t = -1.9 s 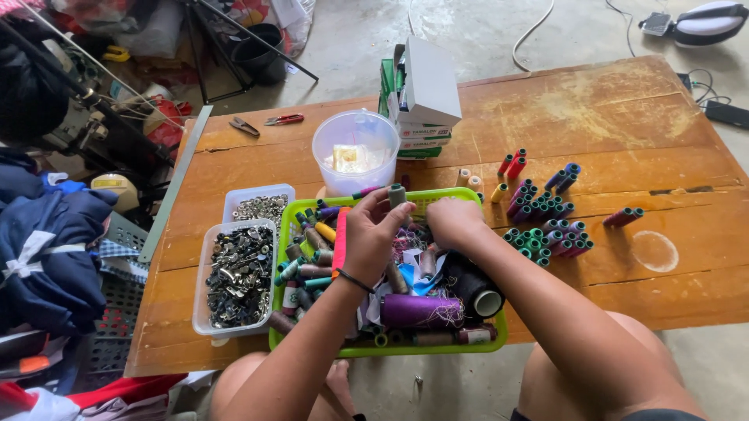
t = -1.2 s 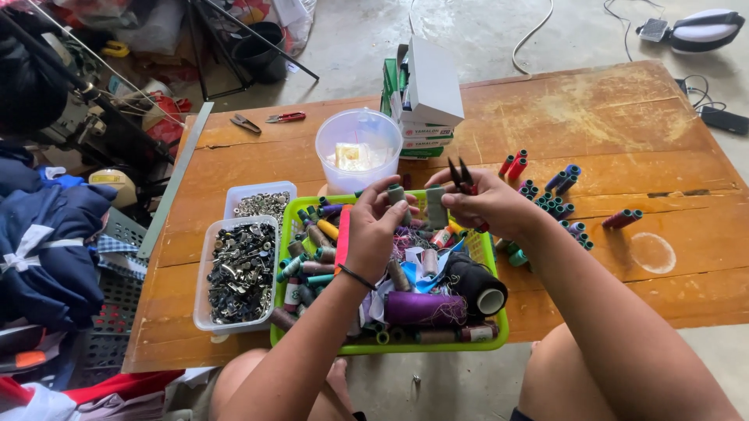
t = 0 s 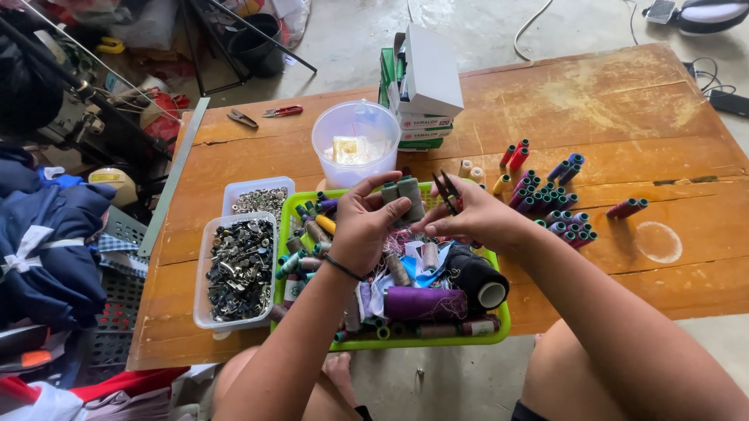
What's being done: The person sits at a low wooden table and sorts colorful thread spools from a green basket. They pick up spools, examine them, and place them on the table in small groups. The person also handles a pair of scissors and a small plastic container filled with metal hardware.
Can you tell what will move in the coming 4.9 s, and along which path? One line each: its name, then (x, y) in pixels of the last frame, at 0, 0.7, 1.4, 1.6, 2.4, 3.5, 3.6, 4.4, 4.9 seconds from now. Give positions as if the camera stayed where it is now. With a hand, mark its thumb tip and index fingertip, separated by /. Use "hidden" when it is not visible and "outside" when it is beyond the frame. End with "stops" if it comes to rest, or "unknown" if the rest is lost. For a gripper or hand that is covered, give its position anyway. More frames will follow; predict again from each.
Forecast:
red-handled thread snips: (448, 193) (440, 205) (432, 217) (439, 222) (459, 217) (454, 200) (453, 200) (461, 198) (516, 155)
gray-green thread spool: (391, 198) (379, 195) (395, 204) (394, 204) (391, 201) (403, 207) (402, 206) (423, 221) (476, 173)
gray thread spool: (410, 199) (398, 197) (414, 201) (412, 201) (408, 198) (423, 206) (422, 207) (443, 219) (488, 189)
left hand: (409, 200)/(398, 173) (401, 200)/(391, 175) (415, 216)/(412, 184) (413, 215)/(410, 183) (413, 211)/(406, 183) (426, 214)/(412, 175) (425, 212)/(411, 174) (439, 243)/(419, 176) (447, 227)/(424, 166)
right hand: (419, 233)/(425, 197) (463, 211)/(459, 197) (440, 235)/(447, 214) (454, 234)/(459, 215) (471, 229)/(474, 213) (421, 233)/(418, 182) (421, 231)/(416, 183) (439, 227)/(427, 196) (481, 186)/(485, 164)

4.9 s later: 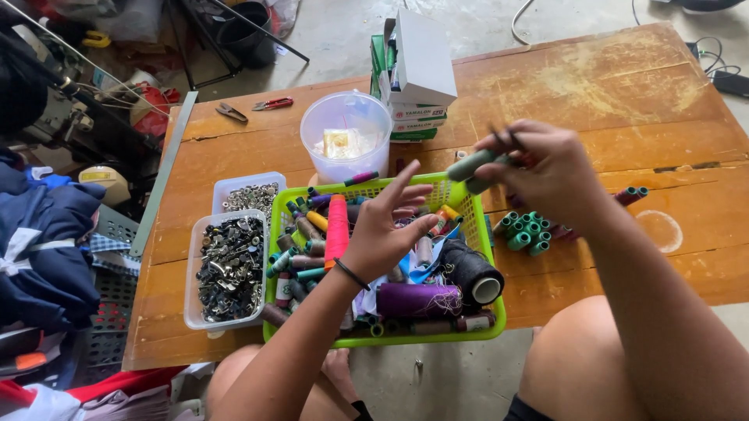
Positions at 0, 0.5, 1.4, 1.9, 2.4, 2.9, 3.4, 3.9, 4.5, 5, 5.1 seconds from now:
red-handled thread snips: (510, 146) (497, 126) (467, 140) (467, 137) (476, 145) (472, 142) (480, 133) (443, 185) (479, 106) (463, 130) (464, 129)
gray-green thread spool: (468, 166) (489, 139) (471, 151) (471, 148) (473, 148) (474, 148) (476, 148) (473, 138) (473, 138) (473, 127) (473, 125)
gray thread spool: (481, 182) (498, 150) hidden hidden hidden hidden (486, 157) (488, 144) (488, 144) (487, 139) (487, 138)
left hand: (439, 222)/(415, 159) (429, 223)/(433, 196) (425, 221)/(429, 197) (426, 222)/(430, 199) (426, 221)/(428, 198) (425, 220)/(428, 198) (422, 219)/(423, 198) (386, 196)/(392, 188) (384, 192)/(390, 187) (455, 223)/(458, 185) (463, 222)/(466, 181)
right hand: (474, 180)/(479, 156) (492, 148)/(496, 130) (473, 151)/(477, 149) (473, 149)/(476, 147) (478, 151)/(482, 152) (478, 151)/(483, 150) (484, 142)/(489, 130) (448, 211)/(449, 197) (479, 129)/(488, 117) (475, 159)/(472, 135) (478, 160)/(474, 134)

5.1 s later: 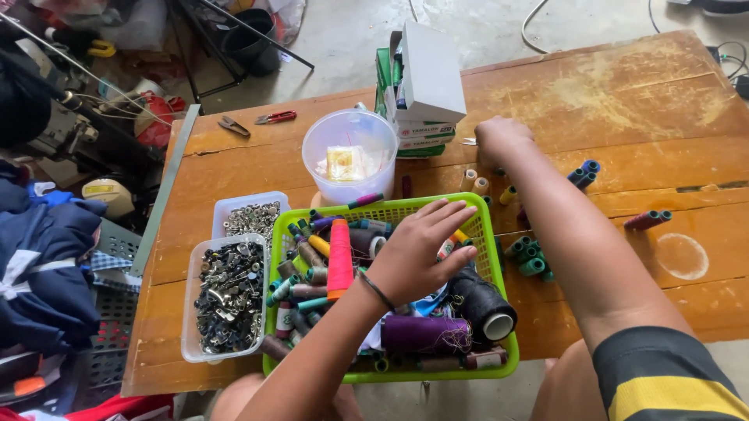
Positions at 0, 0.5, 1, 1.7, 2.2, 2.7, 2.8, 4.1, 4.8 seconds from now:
red-handled thread snips: (472, 141) (477, 116) (499, 121) (487, 146) (485, 150) (483, 150) (483, 149) (497, 143) (510, 130)
gray-green thread spool: (483, 140) (483, 129) (495, 126) (474, 156) (476, 158) hidden hidden (483, 167) (483, 171)
gray thread spool: (497, 153) (497, 147) (509, 140) (495, 168) (495, 171) (492, 170) (493, 169) (499, 174) (496, 178)
red thread spool: (512, 163) (512, 163) hidden hidden hidden hidden hidden hidden (508, 140)
left hand: (473, 251)/(477, 207) (476, 165)/(476, 146) (505, 135)/(490, 119) (473, 164)/(480, 148) (480, 170)/(486, 154) (483, 176)/(484, 148) (484, 173)/(484, 147) (489, 148)/(481, 143) (489, 126)/(481, 130)
right hand: (487, 174)/(483, 146) (488, 146)/(482, 117) (493, 154)/(487, 118) (497, 171)/(492, 149) (490, 180)/(490, 147) (487, 181)/(490, 148) (485, 181)/(491, 149) (486, 160)/(499, 144) (501, 149)/(515, 132)

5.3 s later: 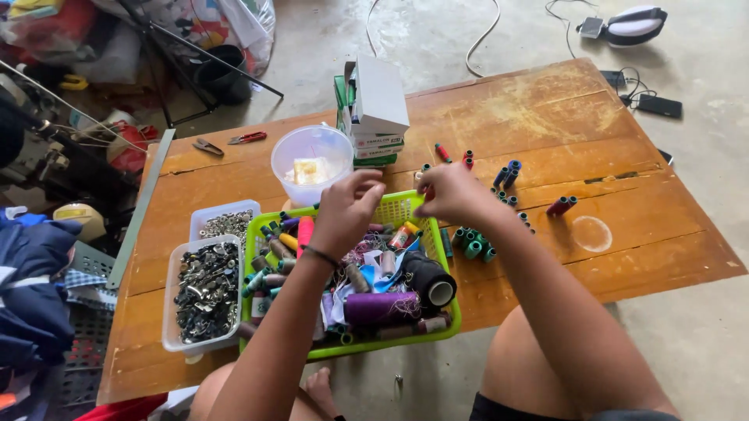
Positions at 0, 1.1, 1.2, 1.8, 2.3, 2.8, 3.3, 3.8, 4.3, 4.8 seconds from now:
red-handled thread snips: (423, 194) (412, 214) (411, 214) (406, 229) (435, 221) (436, 217) (429, 230) (424, 236) (433, 218) (418, 222)
yellow thread spool: (412, 228) (381, 227) (377, 231) (385, 224) (392, 219) (394, 216) (385, 225) (393, 232) stops
left hand: (386, 189)/(389, 175) (401, 250)/(367, 200) (393, 239)/(386, 217) (395, 242)/(394, 237) (386, 242)/(384, 248) (374, 233)/(373, 229) (372, 235)/(370, 222) (382, 240)/(381, 230) (390, 242)/(388, 233) (393, 240)/(389, 227)
right hand: (414, 216)/(418, 199) (398, 228)/(395, 227) (397, 225)/(391, 225) (388, 238)/(388, 238) (409, 222)/(408, 219) (411, 218)/(412, 208) (426, 240)/(423, 227) (416, 245)/(412, 234) (406, 229)/(404, 222) (392, 237)/(390, 229)

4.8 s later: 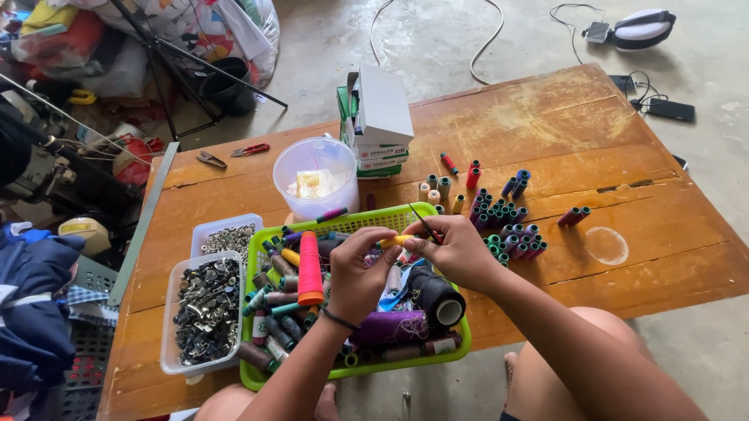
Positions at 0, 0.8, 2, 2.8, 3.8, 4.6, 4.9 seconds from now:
red-handled thread snips: (426, 226) (429, 225) (475, 192) (451, 198) (451, 200) (388, 240) (374, 238)
yellow thread spool: (400, 241) (400, 239) (458, 200) hidden hidden (456, 205) (456, 205)
left hand: (401, 244)/(397, 231) (402, 245)/(398, 229) (411, 247)/(404, 254) (402, 247)/(402, 257) (401, 249)/(404, 257) (343, 224)/(352, 218) (350, 225)/(360, 219)
right hand: (401, 242)/(398, 233) (403, 240)/(400, 231) (469, 202)/(470, 184) (460, 208)/(457, 197) (461, 209)/(454, 197) (383, 248)/(381, 240) (384, 251)/(368, 234)

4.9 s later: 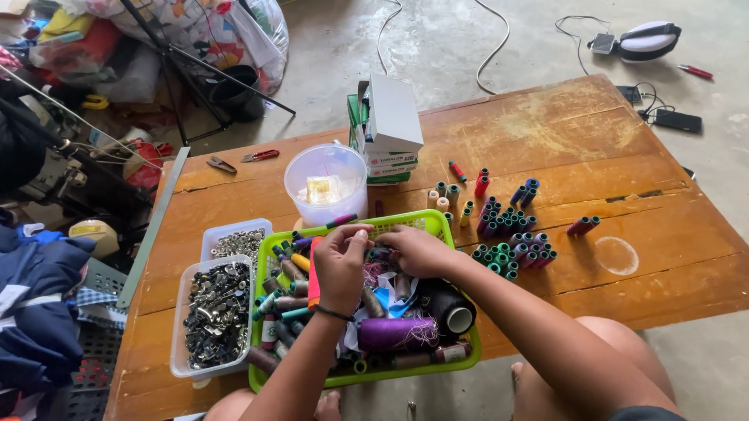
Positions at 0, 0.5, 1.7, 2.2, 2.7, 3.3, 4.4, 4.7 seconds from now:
red-handled thread snips: (384, 243) (413, 203) (471, 181) (477, 187) (453, 224) (461, 211) (387, 243) (375, 256)
mauve pink thread spool: hidden (403, 241) (435, 211) (427, 202) (396, 221) (404, 229) (364, 224) (360, 221)
left hand: (362, 229)/(372, 224) (374, 228)/(380, 221) (416, 272)/(406, 281) (400, 236)/(383, 204) (389, 231)/(386, 220) (396, 237)/(392, 223) (366, 221)/(371, 210) (355, 220)/(359, 213)
right hand: (393, 256)/(377, 240) (395, 226)/(395, 221) (446, 200)/(448, 196) (442, 202)/(449, 190) (435, 228)/(435, 211) (440, 222)/(442, 209) (385, 253)/(376, 247) (384, 259)/(372, 255)

